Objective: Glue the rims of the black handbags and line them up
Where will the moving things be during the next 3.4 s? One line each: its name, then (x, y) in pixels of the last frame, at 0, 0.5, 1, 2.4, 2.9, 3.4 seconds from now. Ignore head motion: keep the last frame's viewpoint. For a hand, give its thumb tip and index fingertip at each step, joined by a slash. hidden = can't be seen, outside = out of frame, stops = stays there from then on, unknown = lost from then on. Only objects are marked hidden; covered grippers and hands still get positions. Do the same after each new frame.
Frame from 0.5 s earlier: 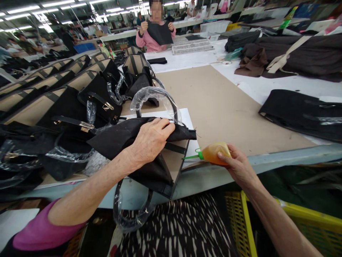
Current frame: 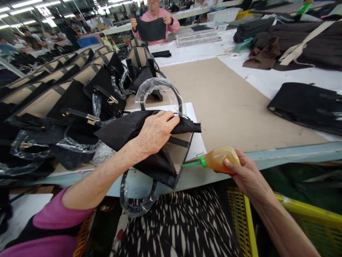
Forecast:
black handbag with tan lining: (155, 150) (155, 150) (156, 150) (113, 150) outside outside
glue bottle with green nozzle: (220, 159) (221, 174) (224, 174) hidden hidden (109, 132)
left hand: (169, 125)/(175, 124) (169, 125)/(176, 123) (168, 125)/(176, 123) (48, 138)/(50, 136) outside outside
right hand: (224, 159)/(222, 152) (227, 174)/(222, 164) (227, 171)/(222, 163) unknown

